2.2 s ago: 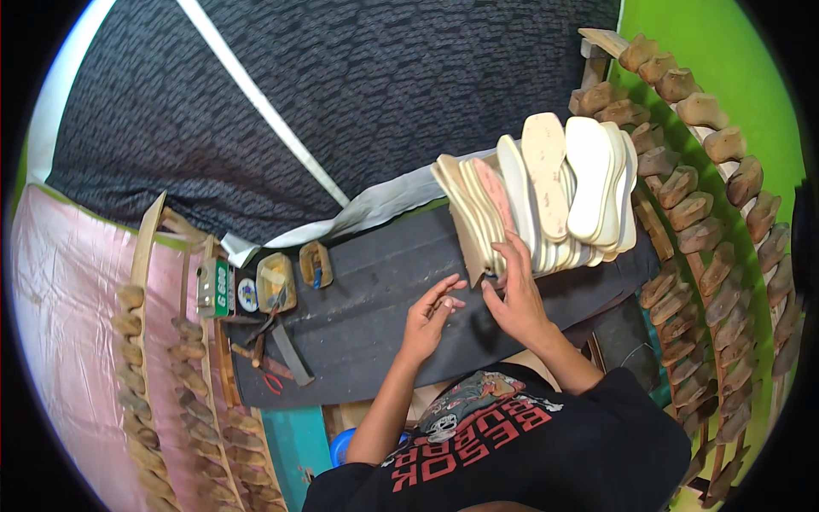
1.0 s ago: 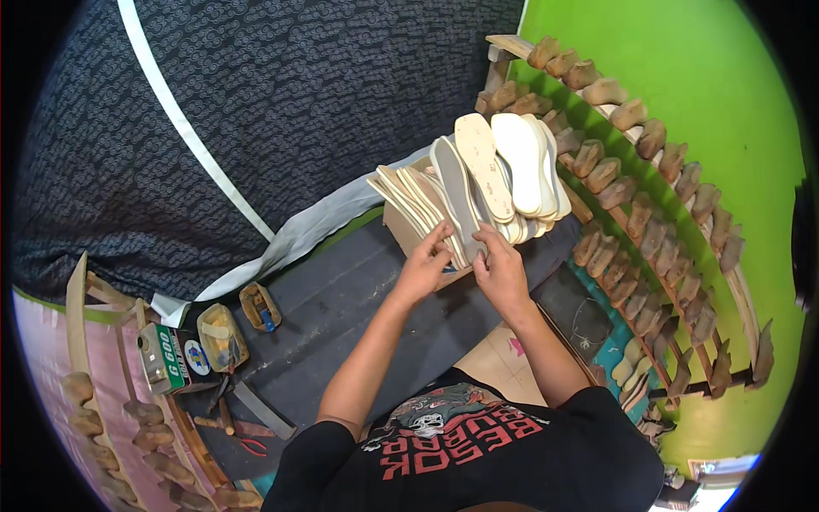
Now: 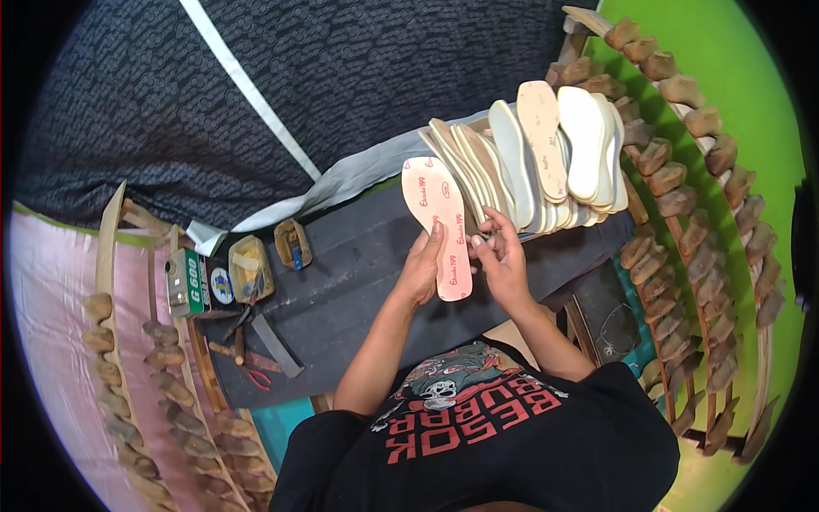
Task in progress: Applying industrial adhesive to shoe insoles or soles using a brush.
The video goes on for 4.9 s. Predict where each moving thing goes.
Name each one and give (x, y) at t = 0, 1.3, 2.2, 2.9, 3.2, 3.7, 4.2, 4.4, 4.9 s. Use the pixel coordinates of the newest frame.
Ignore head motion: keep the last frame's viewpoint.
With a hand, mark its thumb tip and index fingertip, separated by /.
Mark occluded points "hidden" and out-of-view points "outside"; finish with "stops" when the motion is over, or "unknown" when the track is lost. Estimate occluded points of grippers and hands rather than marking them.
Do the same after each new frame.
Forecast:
pink insole with red print and grey back: (442, 228) (370, 294) (336, 307) (327, 303) stops
blue-handled glue brush: (297, 255) (297, 255) (291, 228) (300, 222) (302, 221) (310, 216) (297, 217) (275, 218) (286, 245)
left hand: (436, 220)/(460, 221) (355, 295)/(392, 288) (325, 309)/(357, 300) (318, 305)/(343, 294) stops
right hand: (473, 243)/(481, 213) (371, 255)/(369, 243) (295, 226)/(301, 223) (302, 214)/(309, 215) (304, 211)/(311, 215) (314, 203)/(320, 209) (299, 209)/(306, 210) (281, 217)/(287, 212) (296, 246)/(296, 236)

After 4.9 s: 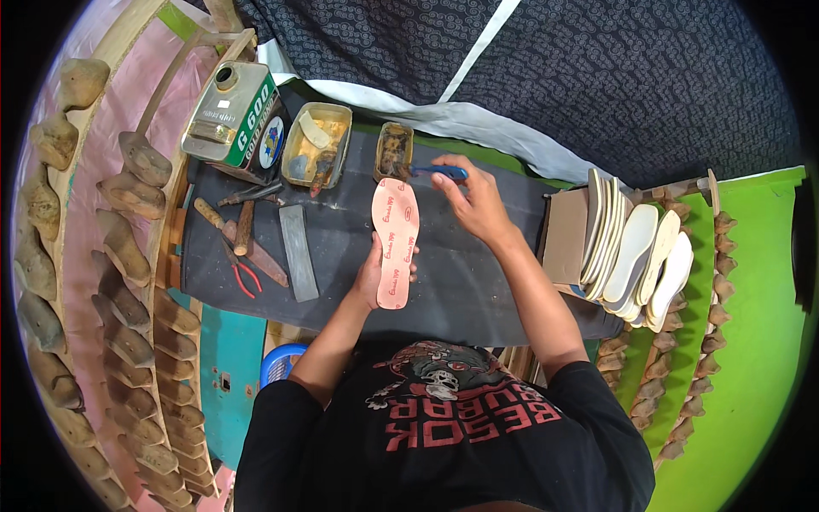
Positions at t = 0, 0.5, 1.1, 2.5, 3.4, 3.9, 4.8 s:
pink insole with red print and grey back: (395, 243) (428, 255) (474, 288) (460, 266) (460, 268) (466, 261) (460, 265)
blue-handled glue brush: (433, 170) (483, 238) (551, 249) (531, 211) (526, 227) (542, 248) (535, 281)
left hand: (372, 234)/(410, 239) (401, 247)/(445, 259) (448, 281)/(488, 295) (439, 254)/(472, 268) (440, 261)/(472, 267) (443, 247)/(481, 263) (437, 247)/(471, 267)
right hand: (437, 177)/(439, 164) (496, 256)/(490, 238) (554, 266)/(557, 249) (531, 225)/(536, 208) (527, 243)/(531, 222) (541, 258)/(548, 240) (537, 287)/(545, 277)

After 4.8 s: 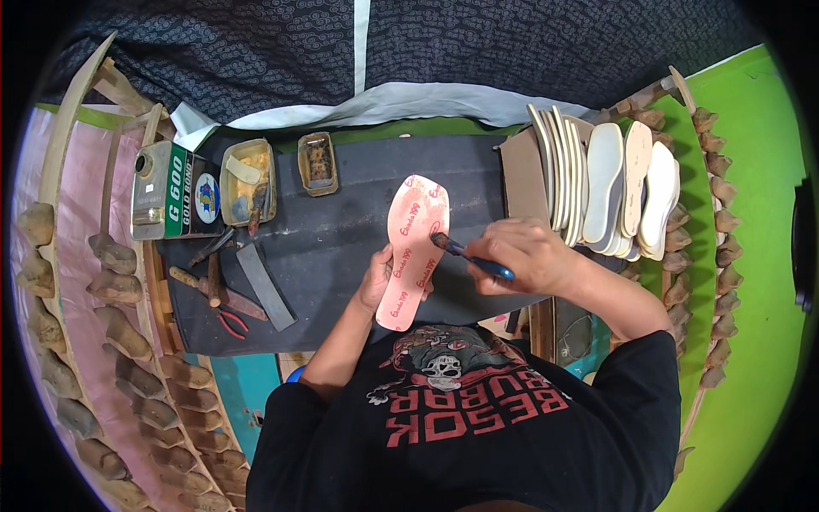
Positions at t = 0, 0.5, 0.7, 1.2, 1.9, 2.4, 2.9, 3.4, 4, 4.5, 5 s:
pink insole with red print and grey back: (412, 252) (411, 252) (415, 252) (415, 238) (401, 235) (372, 246) (362, 263) (358, 259) (367, 249) (374, 254) (388, 270)
blue-handled glue brush: (470, 256) (477, 258) (468, 267) (449, 258) (422, 226) (370, 209) (332, 129) (325, 129) (335, 157) (368, 246) (410, 297)
left hand: (382, 242)/(426, 250) (380, 243)/(426, 249) (388, 243)/(432, 251) (385, 234)/(431, 237) (372, 232)/(413, 225) (347, 241)/(385, 233) (342, 261)/(372, 252) (338, 259)/(367, 250) (345, 245)/(375, 238) (349, 247)/(386, 240) (365, 262)/(404, 253)
right hand: (476, 261)/(478, 249) (481, 262)/(487, 251) (473, 275)/(476, 261) (461, 269)/(464, 261) (441, 249)/(432, 232) (373, 223)/(369, 204) (328, 125)/(338, 119) (320, 125)/(337, 121) (334, 156)/(340, 144) (371, 253)/(364, 236) (430, 310)/(416, 300)

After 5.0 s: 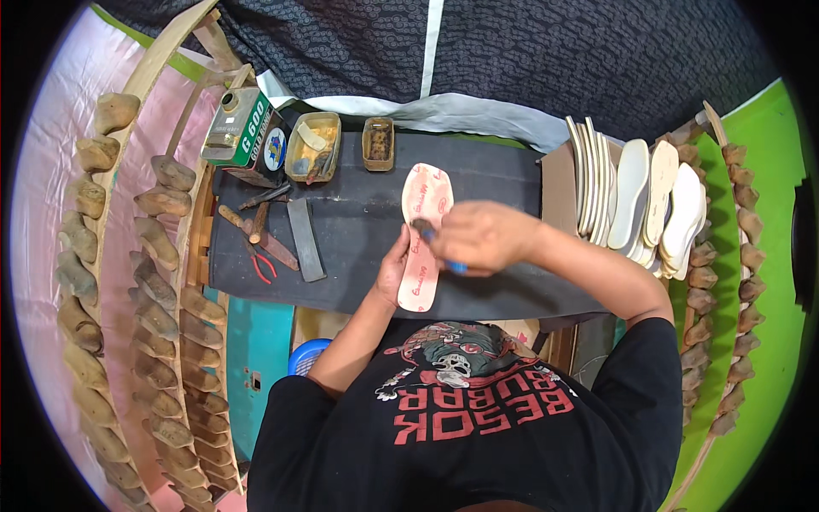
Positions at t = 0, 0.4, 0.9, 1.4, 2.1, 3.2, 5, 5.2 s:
pink insole with red print and grey back: (422, 238) (463, 257) (491, 282) (491, 283) (479, 284) (461, 258) (392, 251) (388, 245)
blue-handled glue brush: (436, 244) (506, 247) (550, 253) (529, 338) (541, 264) (508, 319) (387, 122) (389, 117)
left hand: (403, 226)/(439, 227) (436, 246)/(473, 245) (467, 272)/(503, 274) (468, 272)/(502, 269) (453, 276)/(492, 280) (435, 247)/(473, 245) (372, 244)/(399, 241) (372, 239)/(397, 236)
right hand: (452, 264)/(441, 246) (508, 273)/(503, 252) (543, 269)/(548, 256) (539, 342)/(534, 333) (538, 286)/(540, 267) (511, 326)/(510, 314) (383, 117)/(394, 115) (384, 114)/(396, 112)

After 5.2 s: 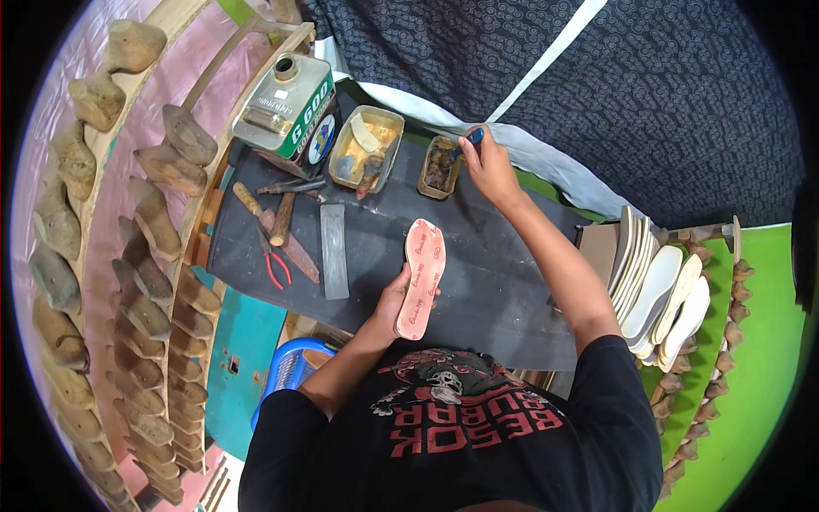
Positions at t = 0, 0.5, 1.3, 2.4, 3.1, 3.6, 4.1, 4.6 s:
pink insole with red print and grey back: (421, 278) (426, 269) (428, 261) (471, 263) (494, 284) (506, 293) (506, 287) (461, 266)
blue-handled glue brush: (463, 145) (467, 151) (477, 158) (505, 321) (544, 380) (579, 368) (570, 318) (495, 318)
left hand: (405, 266)/(433, 271) (410, 254)/(437, 262) (413, 246)/(441, 250) (450, 243)/(482, 251) (474, 269)/(507, 269) (484, 280)/(519, 277) (486, 271)/(519, 275) (438, 255)/(470, 261)
right hand: (461, 141)/(472, 142) (465, 145)/(474, 147) (482, 157)/(489, 154) (500, 334)/(504, 319) (544, 389)/(547, 380) (579, 376)/(583, 369) (568, 330)/(571, 322) (494, 333)/(497, 321)

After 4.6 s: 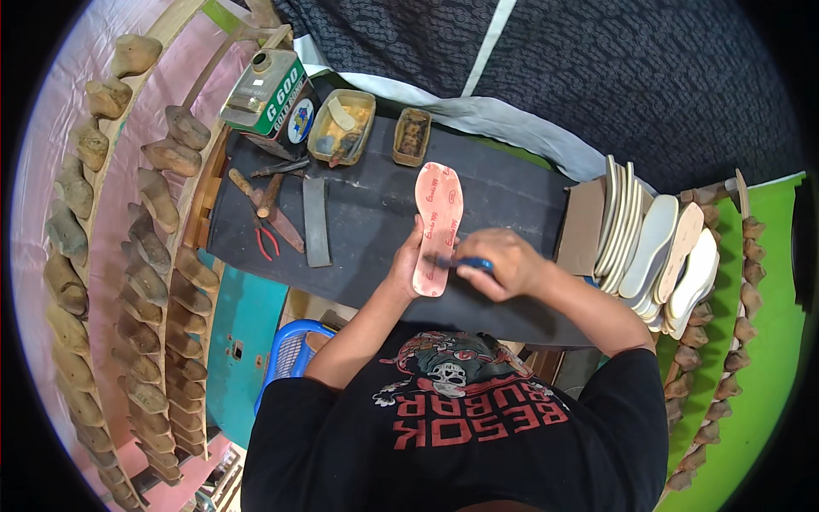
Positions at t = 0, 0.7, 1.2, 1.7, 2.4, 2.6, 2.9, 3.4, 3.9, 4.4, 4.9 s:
pink insole with red print and grey back: (438, 228) (396, 241) (400, 236) (425, 254) (413, 332) (378, 355) (364, 373) (332, 361) (330, 356) (341, 349) (334, 369)
blue-handled glue brush: (458, 262) (418, 149) (411, 154) (411, 154) (411, 154) (411, 154) (411, 154) hidden hidden hidden hidden
left hand: (414, 218)/(448, 224) (374, 231)/(408, 236) (381, 225)/(412, 229) (409, 242)/(426, 233) (423, 363)/(412, 334) (398, 379)/(377, 356) (383, 391)/(362, 377) (353, 378)/(333, 367) (347, 357)/(331, 357) (361, 368)/(348, 361) (343, 362)/(337, 345)
right hand: (460, 281)/(459, 265) (424, 163)/(416, 146) (440, 178)/(433, 151) (444, 245)/(437, 239) (430, 322)/(417, 308) (392, 344)/(378, 330) (387, 378)/(370, 365) (348, 371)/(337, 360) (342, 361)/(339, 356) (357, 354)/(354, 349) (397, 334)/(387, 324)

